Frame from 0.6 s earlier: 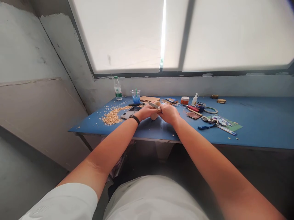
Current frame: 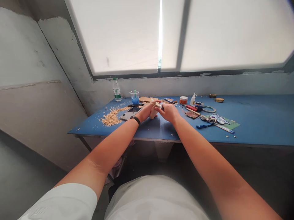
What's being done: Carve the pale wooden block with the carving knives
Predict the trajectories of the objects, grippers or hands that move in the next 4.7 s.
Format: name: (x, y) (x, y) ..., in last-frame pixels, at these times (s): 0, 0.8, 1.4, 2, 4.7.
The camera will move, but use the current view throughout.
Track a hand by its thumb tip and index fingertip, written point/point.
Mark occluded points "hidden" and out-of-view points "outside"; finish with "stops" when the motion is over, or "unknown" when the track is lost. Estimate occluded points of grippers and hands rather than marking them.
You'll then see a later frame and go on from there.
left hand: (157, 100)/(161, 102) (155, 99)/(161, 105) (155, 100)/(159, 105) (154, 97)/(157, 105) (158, 103)/(160, 108)

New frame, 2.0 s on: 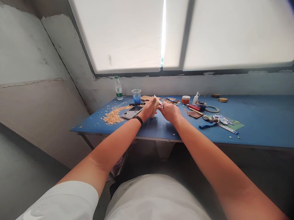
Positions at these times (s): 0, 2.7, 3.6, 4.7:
left hand: (156, 96)/(159, 104) (160, 102)/(162, 107) unknown

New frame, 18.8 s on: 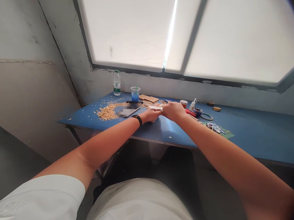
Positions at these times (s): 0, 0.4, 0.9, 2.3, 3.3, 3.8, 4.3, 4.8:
pale wooden block: (154, 118) (154, 118) (155, 116) (157, 115) (154, 112) stops
left hand: (166, 112)/(165, 111) (166, 112)/(164, 111) (166, 113)/(166, 112) (165, 106)/(165, 105) (157, 96)/(160, 104) (159, 97)/(161, 105) (159, 99)/(160, 105) (161, 102)/(160, 107)
right hand: (162, 112)/(165, 111) (164, 112)/(167, 112) (163, 113)/(165, 112) (158, 112)/(159, 110) (157, 109)/(160, 114) (159, 108)/(161, 113) (157, 111)/(160, 115) (157, 112)/(167, 118)

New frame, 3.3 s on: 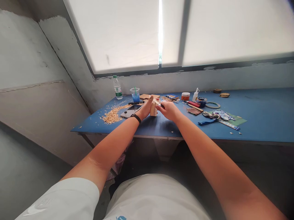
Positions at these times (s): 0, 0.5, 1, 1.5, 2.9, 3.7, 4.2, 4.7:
pale wooden block: (153, 109) (155, 109) (153, 109) (154, 111) (156, 114) stops
carving knife with dark handle: (161, 105) (161, 105) (162, 107) (163, 107) (165, 108) (166, 110) (166, 108) (166, 111)
left hand: (153, 93)/(159, 100) (155, 94)/(160, 102) (156, 96)/(159, 101) (158, 98)/(159, 104) (156, 104)/(158, 108) (160, 105)/(158, 109) (158, 100)/(156, 108) (160, 106)/(157, 109)
right hand: (156, 106)/(160, 111) (158, 104)/(161, 109) (156, 108)/(160, 111) (156, 109)/(167, 113) (159, 113)/(168, 114) (161, 115)/(170, 114) (159, 114)/(169, 113) (160, 117)/(169, 116)

